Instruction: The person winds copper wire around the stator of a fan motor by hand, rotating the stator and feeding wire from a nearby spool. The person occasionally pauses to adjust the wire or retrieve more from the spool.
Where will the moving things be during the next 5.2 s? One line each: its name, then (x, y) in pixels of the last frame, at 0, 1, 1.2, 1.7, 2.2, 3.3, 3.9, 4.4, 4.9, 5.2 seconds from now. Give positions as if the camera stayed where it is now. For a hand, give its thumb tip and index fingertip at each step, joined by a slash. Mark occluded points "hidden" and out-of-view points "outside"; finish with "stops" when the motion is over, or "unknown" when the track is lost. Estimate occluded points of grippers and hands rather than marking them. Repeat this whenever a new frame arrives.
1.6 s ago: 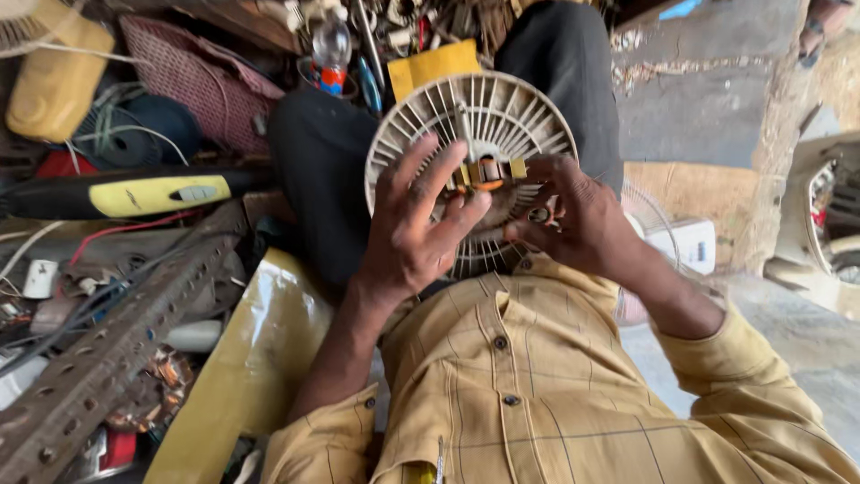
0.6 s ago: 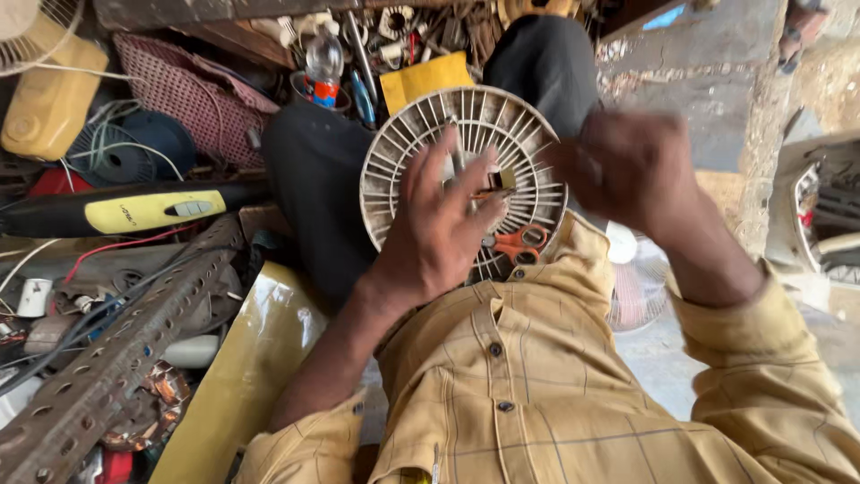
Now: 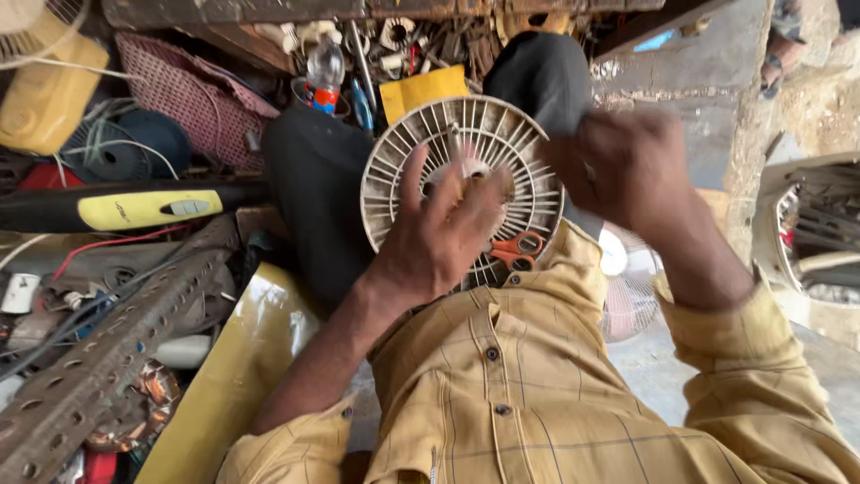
thin copper wire: (532, 164) (520, 162) (518, 161) (530, 191) hidden hidden hidden (475, 114) (490, 133) (500, 146)
left hand: (473, 210)/(481, 192) (488, 158)/(480, 154) (480, 218)/(483, 213) (470, 199)/(477, 195) (477, 173)/(477, 167) (484, 159)/(474, 147) (481, 161)/(473, 148) (479, 151)/(466, 134) (470, 173)/(459, 165) (472, 180)/(477, 171)
right hand: (520, 167)/(535, 155) (494, 214)/(510, 210) (522, 157)/(524, 148) (524, 208)/(523, 207) (507, 221)/(508, 214) (479, 189)/(499, 178) (481, 207)/(498, 194) (483, 128)/(490, 122) (498, 120)/(501, 115) (508, 223)/(510, 218)

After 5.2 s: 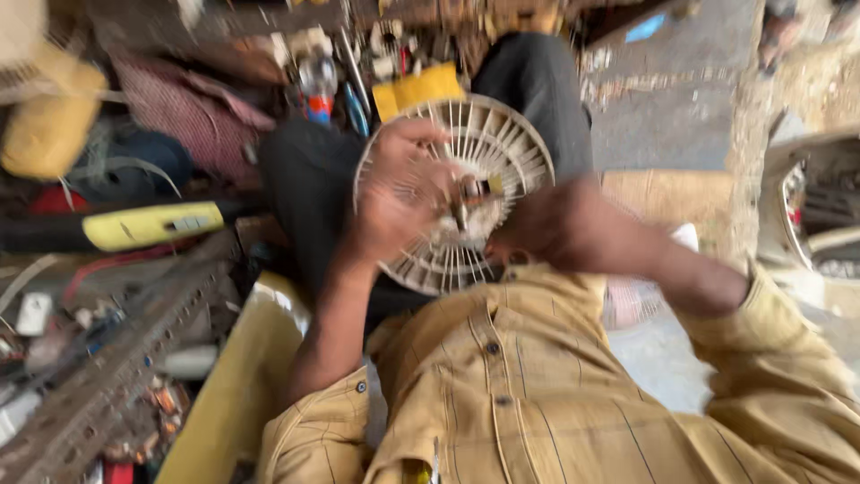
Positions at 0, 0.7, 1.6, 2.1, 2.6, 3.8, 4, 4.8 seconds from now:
thin copper wire: (490, 144) (511, 168) hidden hidden (509, 153) (514, 145) hidden hidden
left hand: (463, 180)/(468, 171) (464, 201)/(467, 194) (477, 141)/(462, 136) (465, 204)/(458, 194) (478, 223)/(475, 201) (472, 209)/(467, 203) (461, 153)/(454, 153) (472, 155)/(465, 149)
right hand: (502, 221)/(503, 215) (508, 189)/(501, 179) (485, 110)/(485, 107) (487, 132)/(487, 122) (497, 173)/(501, 163) (514, 162)/(519, 157) (488, 104)/(490, 102) (480, 210)/(479, 207)

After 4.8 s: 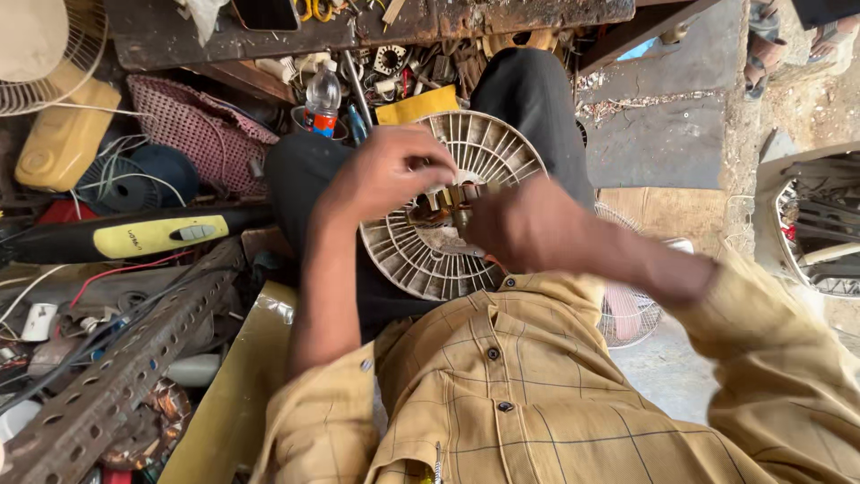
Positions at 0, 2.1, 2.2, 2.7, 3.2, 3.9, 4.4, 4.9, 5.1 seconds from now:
fan motor stator with shaft and copper coils: (450, 203) (451, 206) (451, 206) (444, 206) (469, 201) (461, 207) stops
thin copper wire: hidden hidden hidden hidden hidden (519, 177) (469, 194) hidden hidden
right hand: (480, 219)/(479, 215) (469, 172)/(466, 173) (462, 174)/(460, 173) (449, 181)/(448, 174) (470, 174)/(470, 171) (515, 186)/(514, 183) (488, 237)/(490, 232) (491, 125)/(495, 128) (484, 234)/(483, 234)

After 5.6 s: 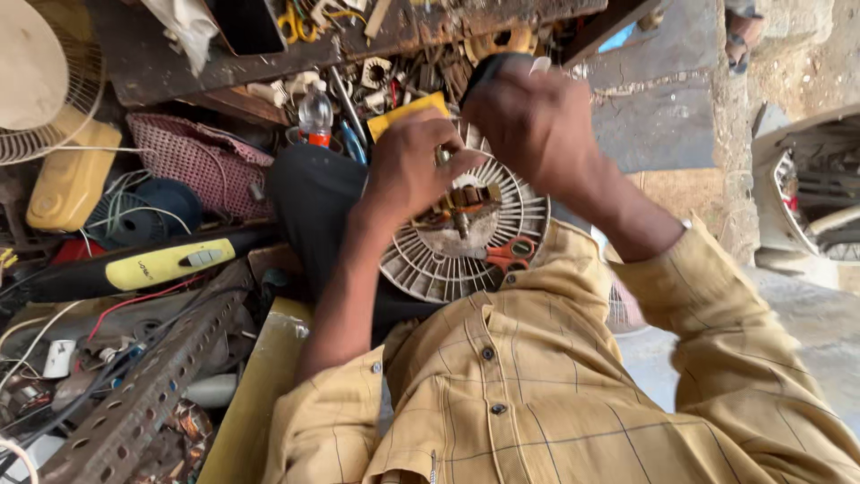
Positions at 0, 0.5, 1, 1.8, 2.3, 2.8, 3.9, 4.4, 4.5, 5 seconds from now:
thin copper wire: hidden hidden (506, 186) hidden hidden (475, 156) hidden hidden hidden (462, 126)
left hand: (474, 166)/(456, 157) (460, 205)/(455, 198) (477, 232)/(476, 225) (475, 227)/(474, 216) (465, 172)/(459, 165) (459, 227)/(454, 218) (458, 212)/(452, 195) (463, 174)/(458, 166) (466, 203)/(467, 195) (467, 168)/(453, 164)
right hand: (473, 144)/(481, 141) (493, 147)/(492, 144) (501, 192)/(500, 184) (503, 168)/(505, 158) (483, 192)/(486, 188) (484, 139)/(490, 134) (495, 230)/(496, 218) (484, 242)/(488, 240) (509, 245)/(508, 243) (486, 126)/(490, 134)

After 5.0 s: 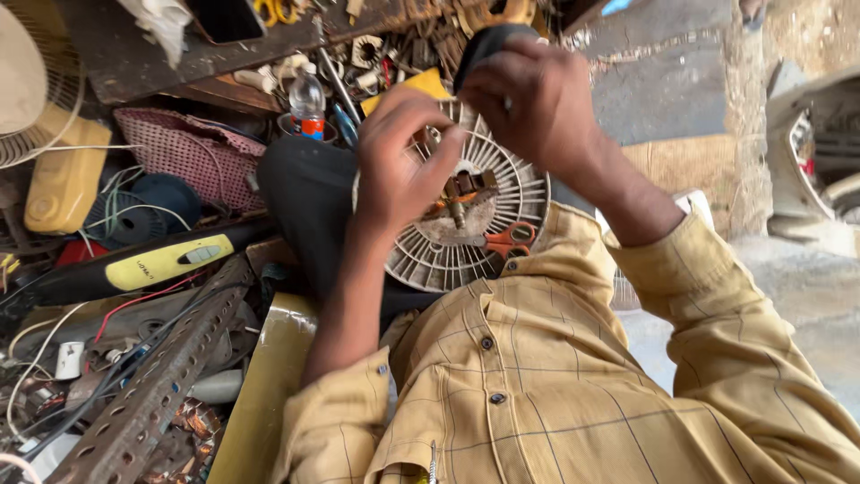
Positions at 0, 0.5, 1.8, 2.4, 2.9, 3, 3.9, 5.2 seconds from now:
thin copper wire: (454, 108) hidden hidden (512, 154) (477, 131) (483, 128) (448, 116) (459, 109)
left hand: (461, 153)/(447, 149) (463, 218)/(460, 209) (470, 210)/(463, 200) (472, 219)/(466, 213) (460, 153)/(448, 151) (457, 154)/(449, 152) (462, 153)/(453, 152) (462, 143)/(456, 137)
right hand: (481, 106)/(485, 115) (489, 138)/(490, 131) (488, 130)/(492, 125) (517, 164)/(526, 162) (488, 116)/(495, 115) (487, 123)/(494, 117) (457, 110)/(470, 108) (476, 155)/(482, 139)

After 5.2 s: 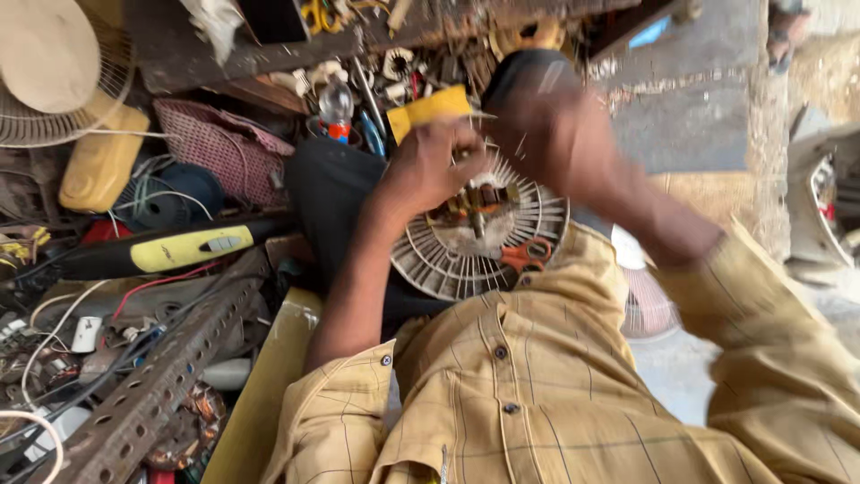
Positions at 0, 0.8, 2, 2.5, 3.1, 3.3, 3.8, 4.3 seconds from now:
thin copper wire: (486, 124) hidden hidden (490, 152) (525, 126) (538, 115) (567, 148) (570, 155)
left hand: (487, 156)/(481, 151) (491, 193)/(493, 185) (478, 179)/(483, 171) (467, 217)/(453, 170) (461, 180)/(429, 133) (462, 170)/(448, 143) (468, 172)/(469, 158) (448, 229)/(424, 186)
right hand: (499, 170)/(505, 155) (515, 234)/(521, 231) (510, 252)/(511, 244) (522, 111)/(520, 117) (519, 124)/(481, 132) (520, 130)/(484, 134) (530, 144)/(493, 147) (505, 192)/(493, 167)

